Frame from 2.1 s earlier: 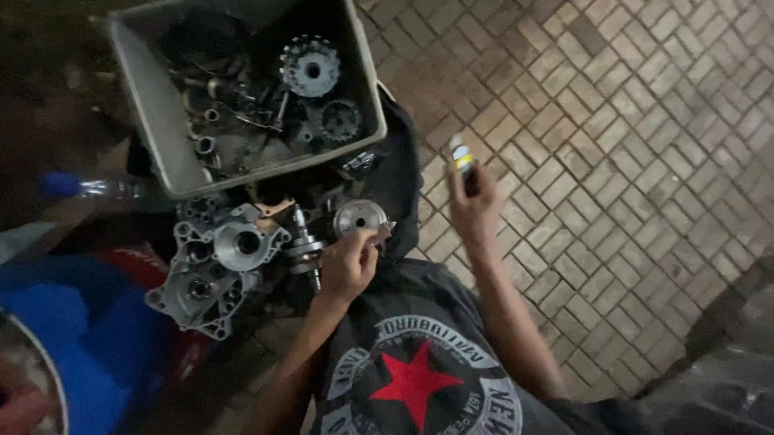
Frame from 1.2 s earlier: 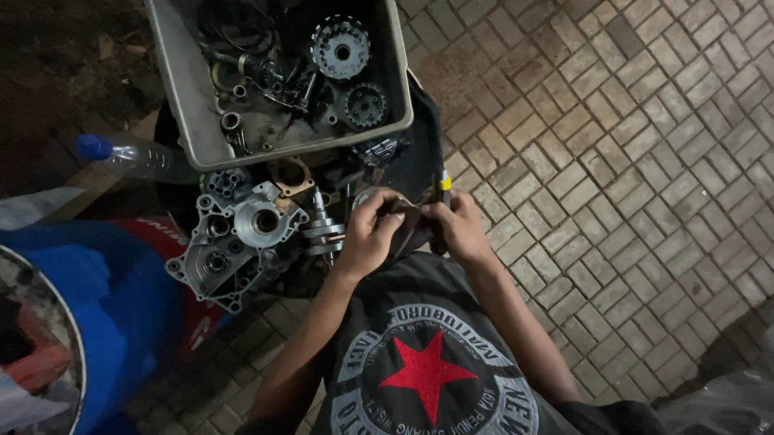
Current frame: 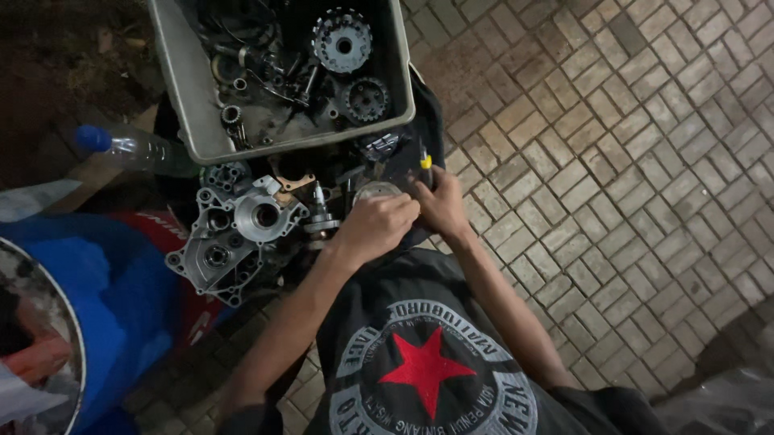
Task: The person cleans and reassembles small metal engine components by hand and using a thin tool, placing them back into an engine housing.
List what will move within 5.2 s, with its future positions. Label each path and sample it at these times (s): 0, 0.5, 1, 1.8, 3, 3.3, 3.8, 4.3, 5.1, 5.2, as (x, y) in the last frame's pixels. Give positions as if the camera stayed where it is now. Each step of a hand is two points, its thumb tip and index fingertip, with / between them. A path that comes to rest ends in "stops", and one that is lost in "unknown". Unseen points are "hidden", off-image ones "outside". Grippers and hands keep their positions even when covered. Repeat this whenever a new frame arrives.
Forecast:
yellow and black utility knife: (427, 176) (433, 185) (429, 176) (441, 151) (408, 161) (419, 157) (415, 168) stops
small reddish sandpaper piece on a thin metal rod: (415, 203) (408, 199) (397, 214) (373, 250) (365, 235) (378, 230) (422, 242) (453, 257) (441, 246) (431, 243)
left hand: (413, 214)/(413, 211) (413, 203)/(400, 216) (422, 233)/(405, 241) (356, 241)/(350, 247) (362, 230)/(350, 213) (362, 218)/(353, 217) (406, 239)/(394, 239) (437, 264)/(440, 256) (430, 256)/(431, 245) (425, 255)/(428, 242)
right hand: (417, 186)/(418, 182) (408, 194)/(412, 191) (415, 187)/(416, 192) (428, 160)/(439, 160) (416, 181)/(408, 157) (411, 183)/(405, 167) (438, 254)/(432, 229) (448, 269)/(454, 255) (442, 253)/(440, 254) (435, 243)/(429, 247)

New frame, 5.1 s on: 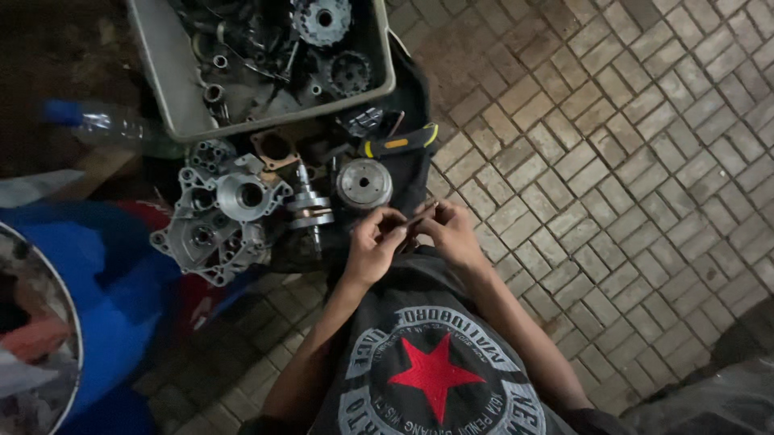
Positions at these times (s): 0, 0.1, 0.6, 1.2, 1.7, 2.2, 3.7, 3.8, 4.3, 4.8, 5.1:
yellow and black utility knife: (398, 144) (398, 144) (398, 144) (398, 144) (398, 144) (382, 149) (391, 173) (395, 174) (392, 201) (378, 206) (379, 202)
small reddish sandpaper piece on a thin metal rod: (415, 219) (405, 216) (355, 219) (348, 195) (353, 192) (351, 190) (347, 190) (349, 188) (332, 164) (335, 166) (341, 164)
left hand: (405, 230)/(405, 219) (399, 229)/(402, 216) (344, 229)/(345, 218) (334, 205)/(345, 201) (338, 201)/(345, 189) (336, 195)/(339, 186) (328, 180)/(335, 183) (332, 181)/(344, 181) (329, 181)/(331, 158) (319, 176)/(326, 154) (316, 173)/(329, 168)
right hand: (415, 225)/(413, 227) (409, 216)/(402, 220) (359, 223)/(359, 209) (356, 210)/(356, 185) (357, 205)/(363, 185) (398, 164)/(391, 140) (359, 186)/(362, 193) (361, 188)/(366, 192) (372, 208)/(381, 231) (357, 211)/(379, 235) (355, 211)/(382, 225)

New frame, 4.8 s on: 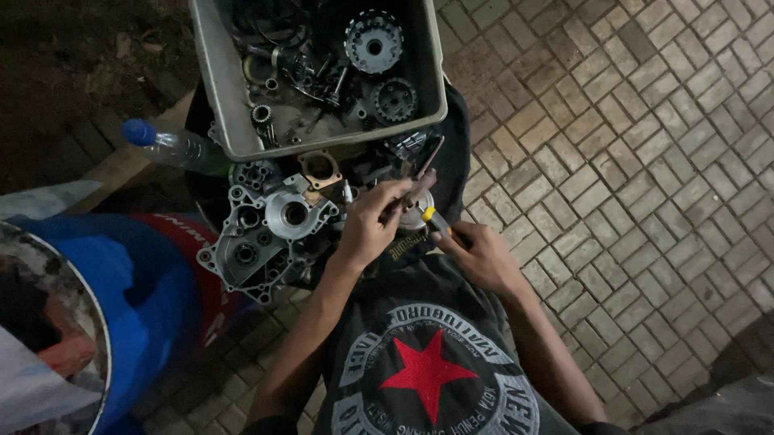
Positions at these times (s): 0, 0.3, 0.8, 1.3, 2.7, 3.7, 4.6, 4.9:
yellow and black utility knife: (443, 227) (439, 222) (433, 224) (433, 220) (475, 193) (464, 183) (449, 229) (445, 226)
small reddish sandpaper piece on a thin metal rod: (418, 188) (419, 186) (414, 191) (418, 182) (424, 209) (420, 209) (416, 184) (417, 186)
left hand: (399, 197)/(413, 177) (394, 194)/(408, 189) (398, 203)/(408, 208) (427, 198)/(432, 204) (409, 210)/(415, 219) (425, 218)/(426, 188) (406, 200)/(420, 175) (400, 196)/(420, 185)
right hand: (435, 232)/(453, 255) (427, 231)/(450, 246) (422, 236)/(442, 236) (421, 232)/(440, 230) (420, 216)/(433, 210) (431, 209)/(440, 214) (446, 229)/(458, 258) (442, 226)/(455, 257)

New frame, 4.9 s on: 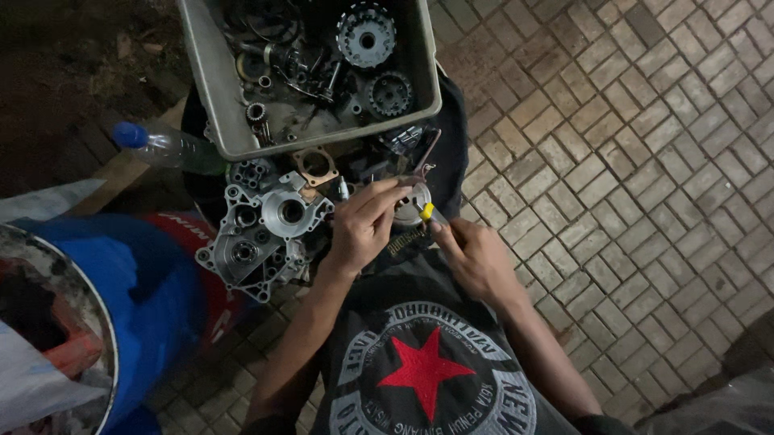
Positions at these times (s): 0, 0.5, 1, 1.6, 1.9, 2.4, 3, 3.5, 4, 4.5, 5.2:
yellow and black utility knife: (439, 222) (443, 215) (432, 221) (432, 224) (439, 216) (440, 206) (444, 222) (437, 227) (437, 221) (432, 229) (430, 226)
small reddish sandpaper piece on a thin metal rod: (409, 182) (413, 186) (401, 179) (406, 194) (402, 194) (406, 212) (399, 191) (398, 202) (404, 194) (401, 203) (403, 201)
left hand: (392, 193)/(411, 182) (388, 192)/(399, 200) (406, 192)/(393, 185) (394, 199)/(409, 210) (384, 202)/(400, 206) (407, 223)/(403, 216) (394, 203)/(387, 177) (392, 202)/(403, 192) (407, 199)/(402, 189) (408, 200)/(399, 209) (405, 203)/(399, 208)
right hand: (436, 222)/(451, 253) (431, 225)/(448, 226) (417, 234)/(435, 216) (417, 235)/(432, 220) (419, 227)/(434, 216) (404, 227)/(411, 211) (428, 228)/(438, 248) (419, 238)/(441, 241) (423, 230)/(440, 225) (416, 230)/(435, 232) (415, 226)/(435, 230)

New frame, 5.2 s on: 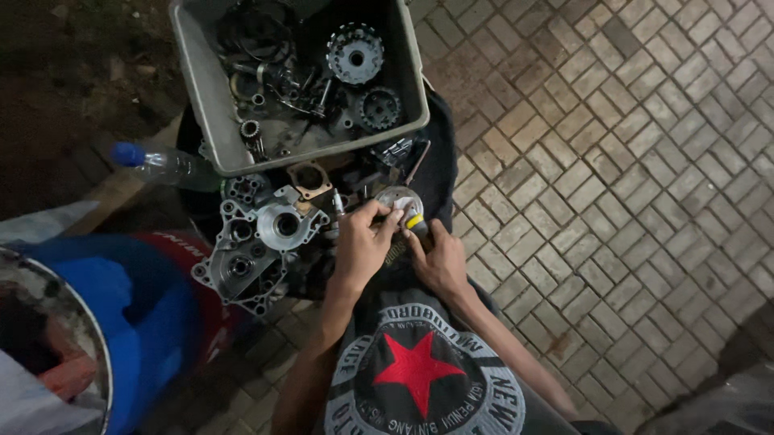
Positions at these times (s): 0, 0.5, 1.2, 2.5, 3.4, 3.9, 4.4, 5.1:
yellow and black utility knife: (422, 233) (413, 229) (469, 182) (533, 194) (434, 224) (455, 204) (449, 188) (455, 152)
small reddish sandpaper piece on a thin metal rod: (394, 209) (386, 207) (366, 218) hidden (407, 233) (376, 240) (371, 241) (376, 231)
left hand: (397, 211)/(391, 216) (390, 212)/(385, 217) (361, 218)/(361, 232) (257, 224)/(272, 225) (405, 231)/(409, 225) (372, 233)/(379, 232) (363, 235)/(367, 234) (368, 227)/(369, 226)
right hand: (407, 234)/(427, 236) (400, 230)/(416, 237) (469, 181)/(464, 198) (511, 184)/(520, 180) (407, 239)/(407, 240) (443, 186)/(439, 200) (445, 186)/(438, 178) (444, 154)/(441, 146)

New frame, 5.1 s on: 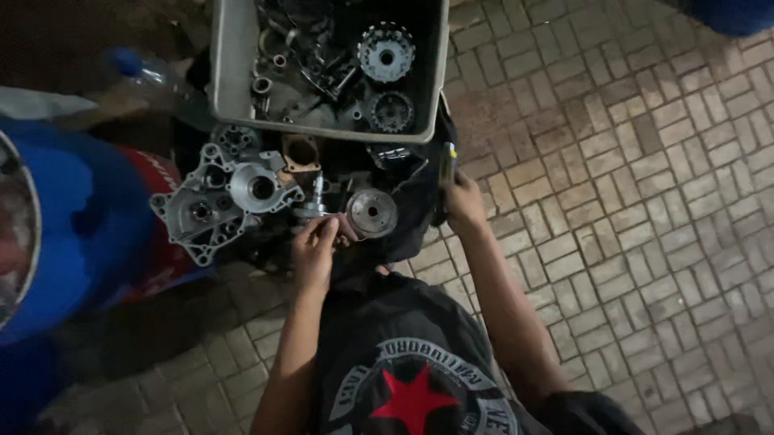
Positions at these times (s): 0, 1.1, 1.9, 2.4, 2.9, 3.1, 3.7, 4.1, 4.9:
yellow and black utility knife: (446, 179) (433, 167) (433, 167) (433, 167) (433, 167) (433, 167) (433, 167) (433, 167) hidden
small reddish sandpaper piece on a thin metal rod: (342, 225) (342, 214) (331, 235) (379, 248) (384, 267) (381, 281) (375, 278) (323, 200) (369, 186)
folded reddish-brown sandpaper strip: (416, 170) (416, 170) (409, 177) (404, 182) (395, 248) (393, 253) (406, 271) hidden hidden
left hand: (336, 219)/(338, 218) (344, 219)/(337, 185) (340, 257)/(351, 259) (385, 245)/(373, 260) (386, 267)/(375, 281) (390, 277)/(378, 292) (388, 281)/(384, 272) (321, 212)/(316, 205) (365, 195)/(368, 177)
right hand: (436, 177)/(437, 169) (378, 235)/(391, 236) (405, 189)/(407, 189) (401, 174)/(408, 172) (396, 232)/(394, 241) (394, 240)/(393, 245) (426, 278)/(417, 269) (436, 309)/(421, 302) (371, 248)/(385, 235)

